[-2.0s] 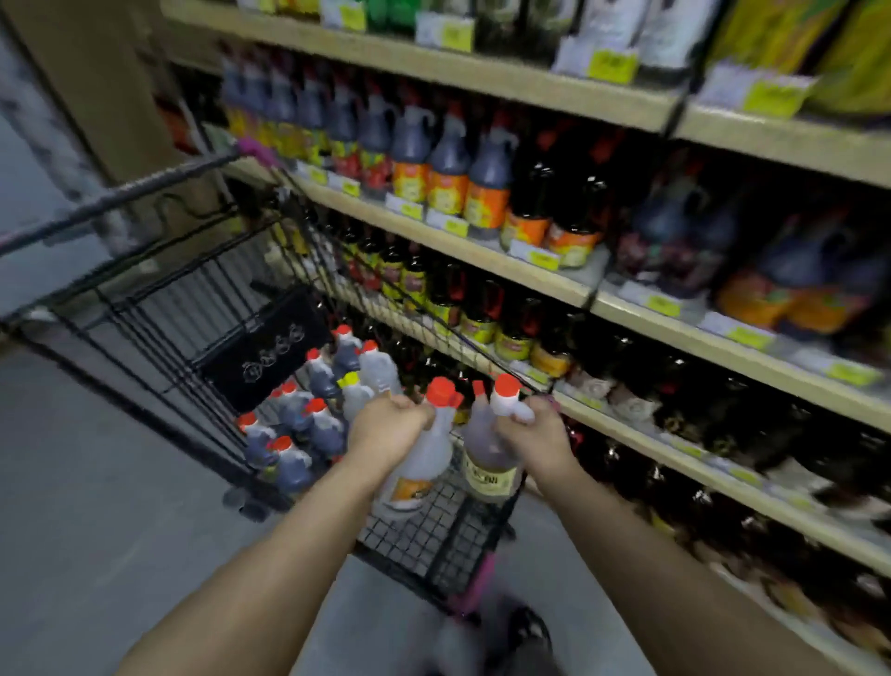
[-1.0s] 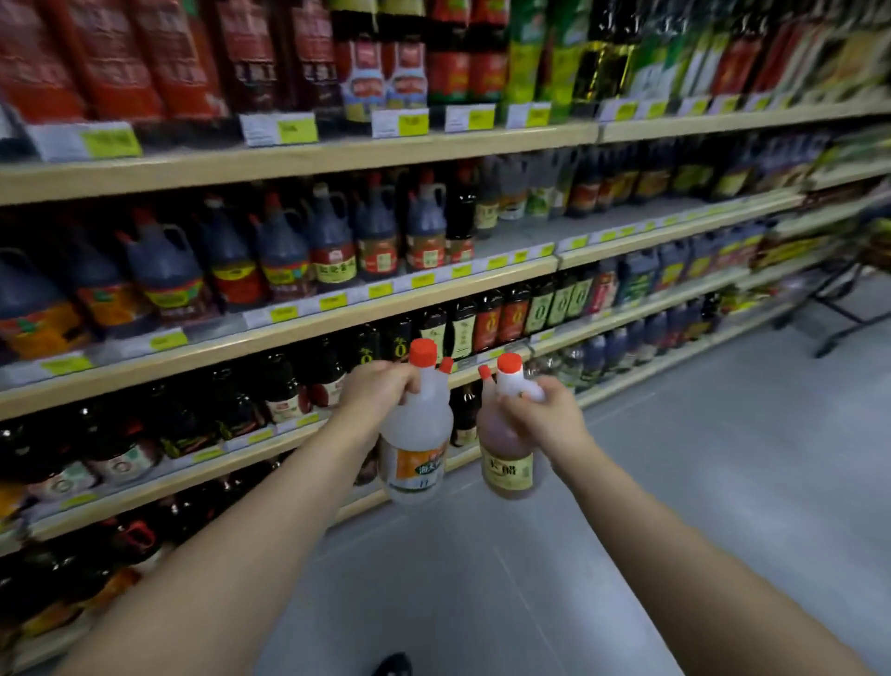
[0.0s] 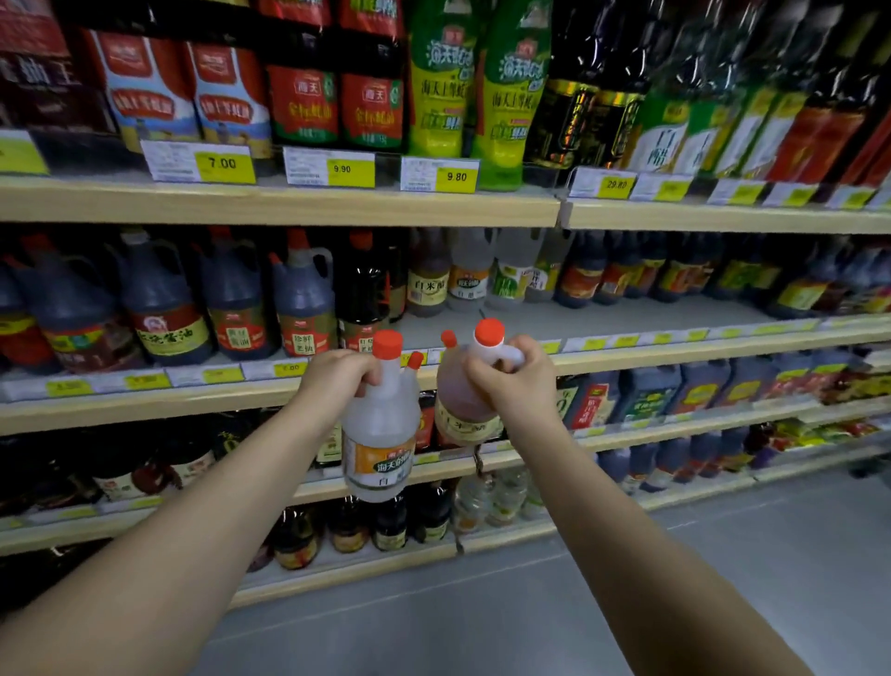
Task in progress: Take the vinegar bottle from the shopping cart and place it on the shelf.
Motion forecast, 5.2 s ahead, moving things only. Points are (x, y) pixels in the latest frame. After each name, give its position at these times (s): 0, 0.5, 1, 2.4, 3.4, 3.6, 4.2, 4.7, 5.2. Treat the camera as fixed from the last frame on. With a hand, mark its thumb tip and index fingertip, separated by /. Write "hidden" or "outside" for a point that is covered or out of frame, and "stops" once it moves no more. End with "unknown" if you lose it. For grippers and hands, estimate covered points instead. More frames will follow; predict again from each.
white vinegar bottle with orange label: (380, 421) (416, 363) (427, 354) (511, 333) (490, 288) stops
rice vinegar bottle with pale yellow label: (471, 387) (445, 287) (433, 286) stops
left hand: (379, 374)/(374, 382) (401, 334)/(404, 340) (408, 327)/(404, 330) (492, 294)/(500, 303) (453, 349)/(445, 339) (453, 351)/(444, 341) (400, 493)/(399, 500) outside unknown
right hand: (469, 360)/(506, 369) (437, 275)/(471, 277) (425, 271)/(447, 261) (479, 357)/(511, 324) (489, 324)/(494, 295) (488, 327)/(484, 300) (438, 473)/(439, 467) outside outside

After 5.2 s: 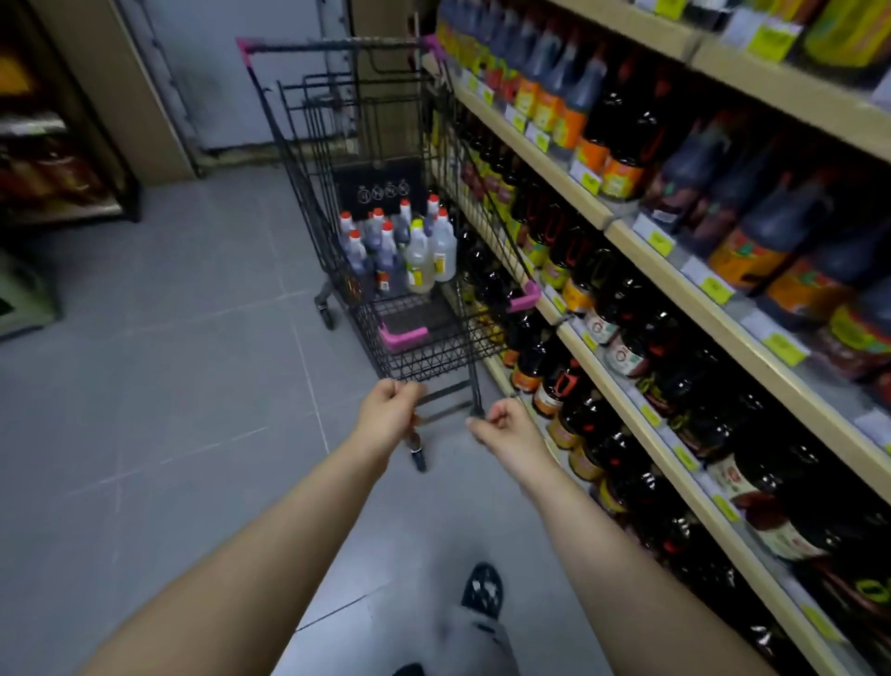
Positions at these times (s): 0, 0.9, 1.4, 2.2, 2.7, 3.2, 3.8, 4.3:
clear vinegar bottle with red cap and green label: (443, 247) (443, 247) (443, 247) (446, 242) (459, 229) (573, 336) outside outside
pale vinegar bottle with yellow cap: (418, 258) (418, 258) (418, 258) (422, 260) (418, 225) (531, 276) outside outside
left hand: (421, 385)/(411, 396) (399, 219)/(396, 224) (421, 233)/(420, 233) (419, 233)/(419, 235) (417, 187)/(414, 190) (553, 233)/(547, 237) outside outside
right hand: (462, 422)/(490, 421) (434, 238)/(443, 237) (443, 223)/(451, 215) (446, 240)/(449, 237) (474, 220)/(477, 223) (604, 327)/(609, 341) outside outside

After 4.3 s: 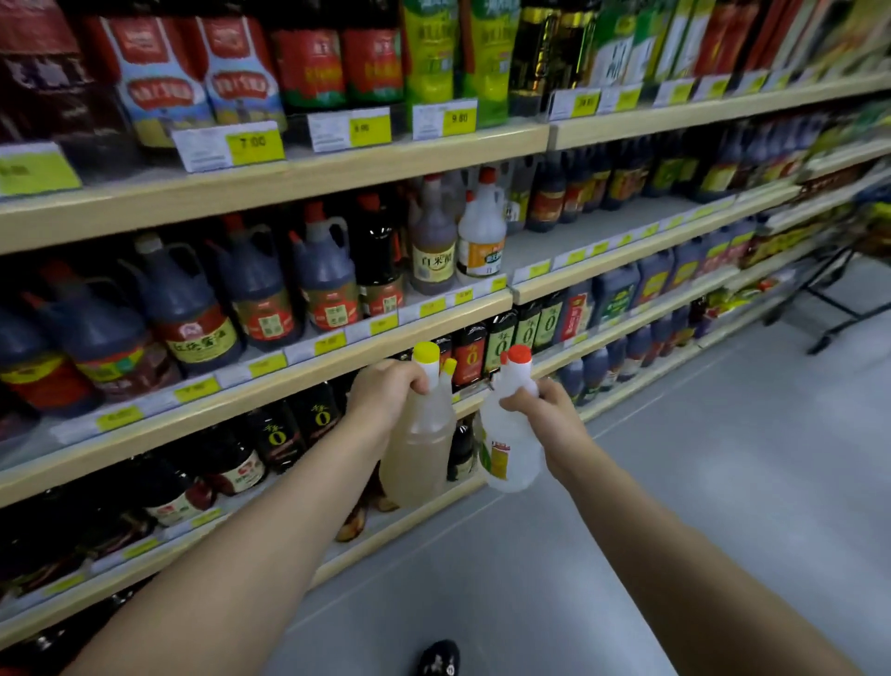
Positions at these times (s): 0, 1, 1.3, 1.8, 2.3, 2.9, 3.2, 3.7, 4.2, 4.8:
clear vinegar bottle with red cap and green label: (510, 424) (613, 213) (570, 205) (530, 207) (528, 208) (535, 199) stops
pale vinegar bottle with yellow cap: (419, 429) (559, 283) (538, 286) (534, 281) (542, 278) (597, 246) (594, 231) (571, 199) (557, 206) (564, 205)
left hand: (426, 384)/(424, 392) (554, 249)/(561, 251) (526, 252)/(535, 249) (519, 253)/(531, 249) (531, 249)/(534, 247) (611, 202)/(622, 213) (621, 200)/(627, 207) (545, 260)/(537, 251) (533, 258)/(532, 260) (582, 302)/(568, 297)
right hand: (501, 397)/(515, 395) (600, 199)/(620, 204) (557, 191)/(582, 188) (520, 203)/(526, 189) (529, 201)/(529, 188) (582, 275)/(575, 259) (587, 260)/(596, 235) (564, 227)/(570, 196) (559, 236)/(556, 210) (607, 284)/(595, 277)

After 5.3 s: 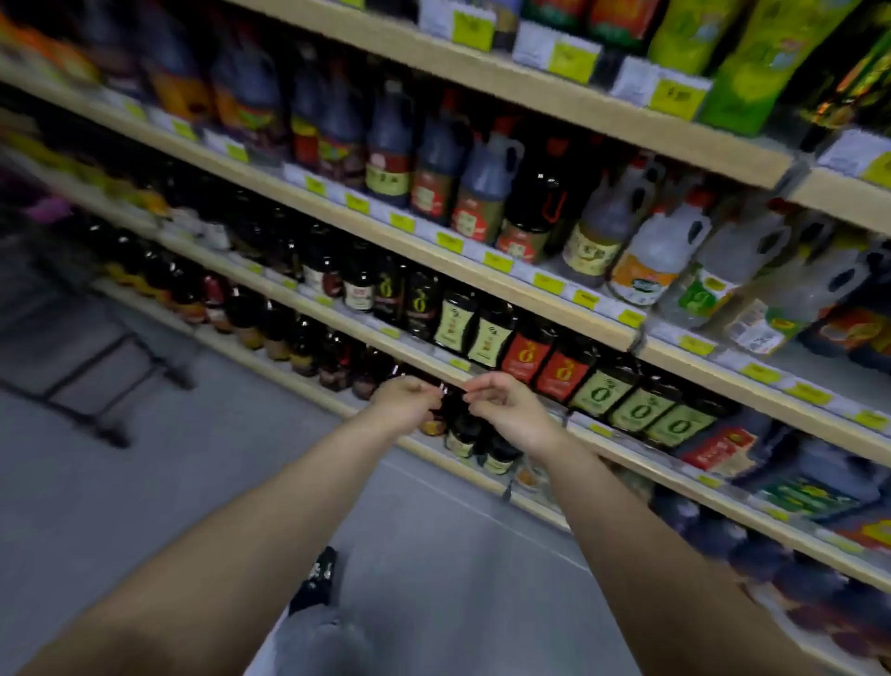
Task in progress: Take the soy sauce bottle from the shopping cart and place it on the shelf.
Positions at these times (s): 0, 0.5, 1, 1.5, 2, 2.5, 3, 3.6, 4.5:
dark soy sauce bottle with red label: hidden hidden outside outside outside outside outside outside (82, 333)
dark soy sauce bottle with red and yellow label: hidden hidden outside outside outside outside outside outside (184, 298)
left hand: (438, 400)/(444, 401) (35, 277)/(44, 294) outside outside outside outside outside outside (171, 246)/(164, 248)
right hand: (472, 404)/(466, 393) (139, 308)/(137, 295) outside outside outside outside outside outside (212, 334)/(196, 348)

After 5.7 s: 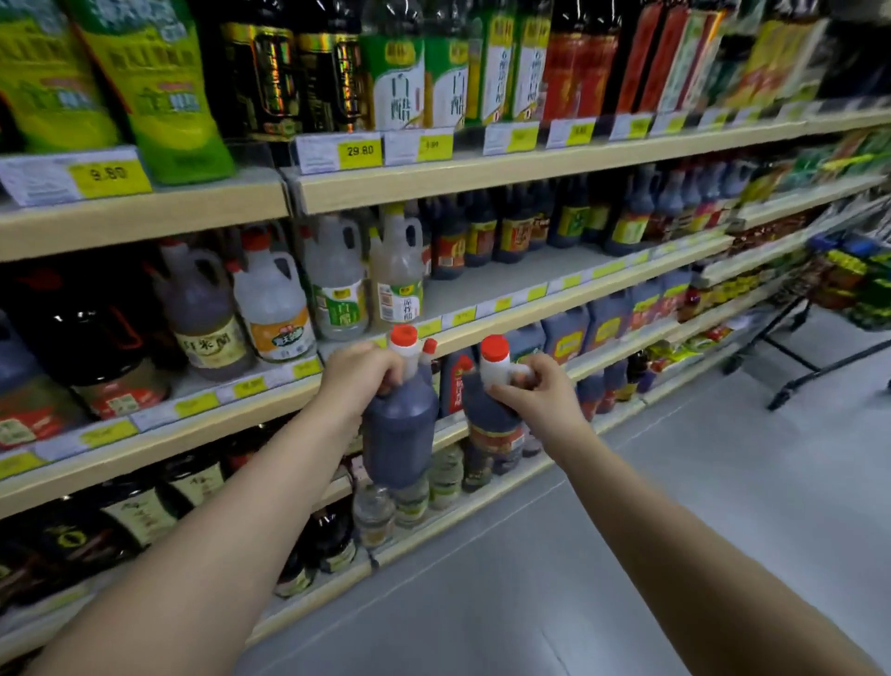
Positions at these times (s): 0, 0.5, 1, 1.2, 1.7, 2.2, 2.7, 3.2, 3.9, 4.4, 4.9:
dark soy sauce bottle with red label: (494, 401) (532, 259) (467, 257) (454, 253) (443, 247) (455, 248) stops
dark soy sauce bottle with red and yellow label: (400, 411) (465, 338) (459, 328) (462, 326) (454, 325) (461, 315) (518, 307) (514, 248) (484, 251) stops
left hand: (399, 380)/(396, 377) (453, 304)/(459, 300) (447, 298)/(451, 297) (454, 298)/(452, 297) (447, 297)/(440, 300) (461, 266)/(465, 278) (542, 265)/(541, 271) (467, 295)/(461, 296) (463, 315)/(451, 308) (465, 314)/(453, 306) (424, 537)/(433, 531)
right hand: (487, 387)/(520, 385) (517, 256)/(547, 253) (450, 245)/(465, 237) (438, 250)/(452, 227) (430, 275)/(447, 247) (478, 292)/(477, 283) (486, 337)/(508, 308) (503, 284)/(521, 238) (482, 280)/(485, 252) (490, 293)/(498, 278) (461, 509)/(456, 503)

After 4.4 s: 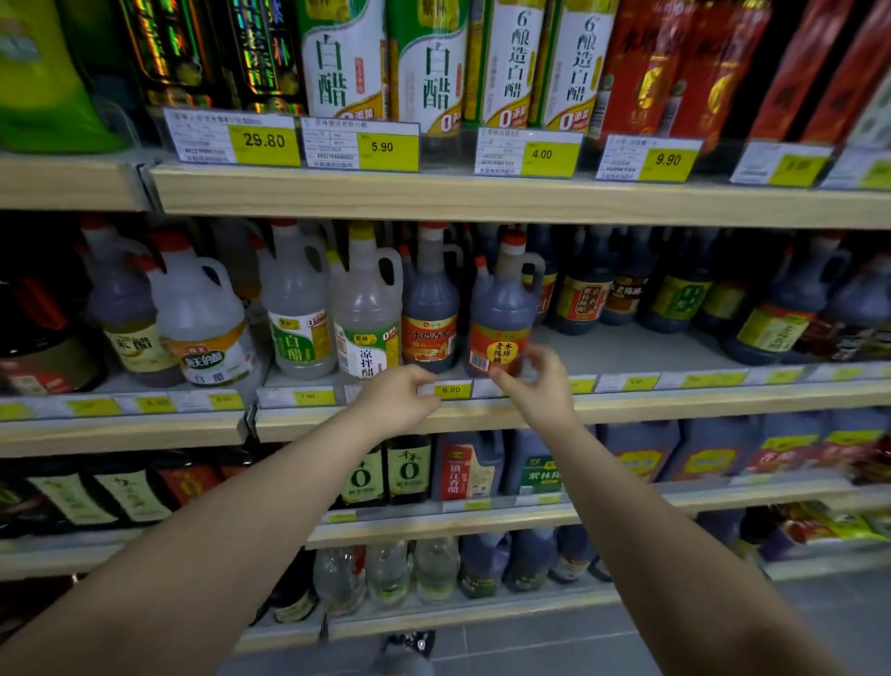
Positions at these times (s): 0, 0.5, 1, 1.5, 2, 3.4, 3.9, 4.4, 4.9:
left hand: (436, 390)/(434, 373) outside unknown
right hand: (488, 370)/(516, 352) outside outside outside outside outside outside outside unknown

